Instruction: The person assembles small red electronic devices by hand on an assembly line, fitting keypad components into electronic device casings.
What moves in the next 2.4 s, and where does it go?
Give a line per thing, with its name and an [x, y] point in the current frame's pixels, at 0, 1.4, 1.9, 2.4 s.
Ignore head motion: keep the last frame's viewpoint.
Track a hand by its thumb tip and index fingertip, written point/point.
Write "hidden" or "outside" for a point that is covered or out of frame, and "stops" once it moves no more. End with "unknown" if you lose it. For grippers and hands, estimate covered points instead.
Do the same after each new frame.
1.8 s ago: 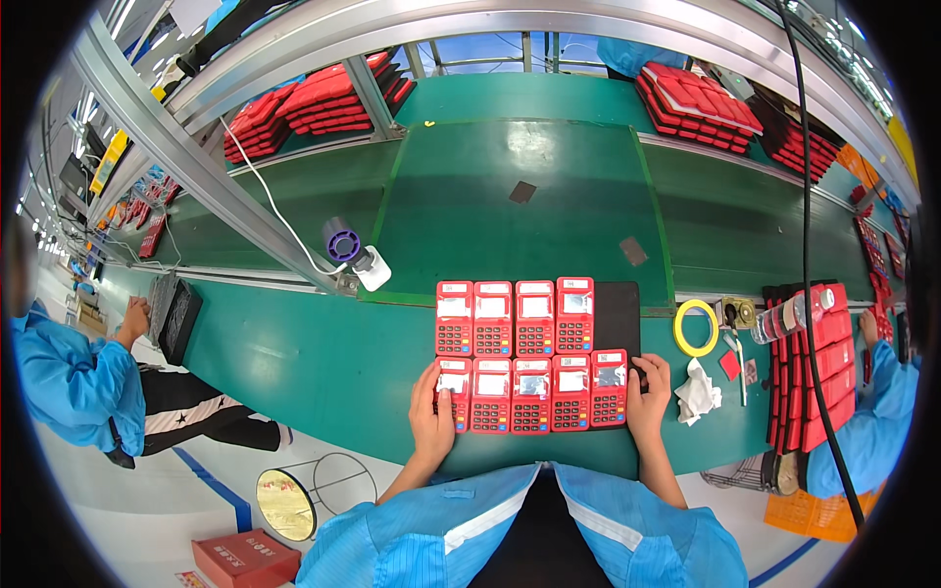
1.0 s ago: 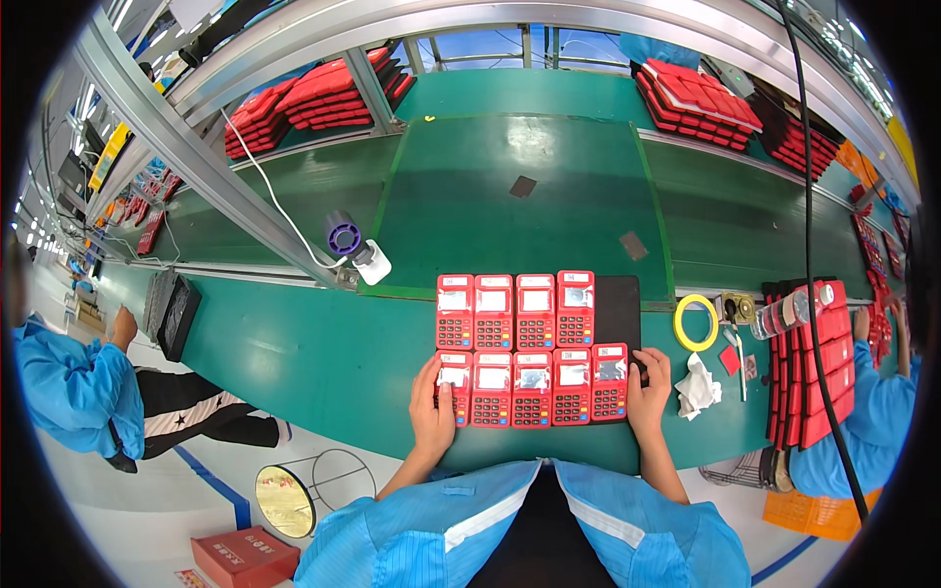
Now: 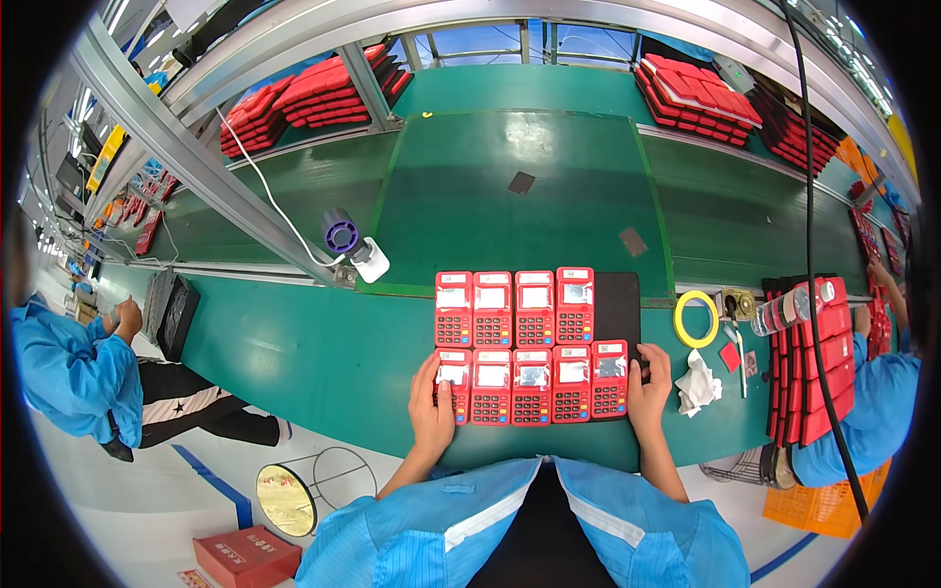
black tray of red keypad devices: [534, 348] [533, 347] [514, 355] [428, 370]
right hand: [642, 363]/[646, 347] [642, 365]/[649, 344] [628, 375]/[633, 355] [549, 406]/[548, 381]

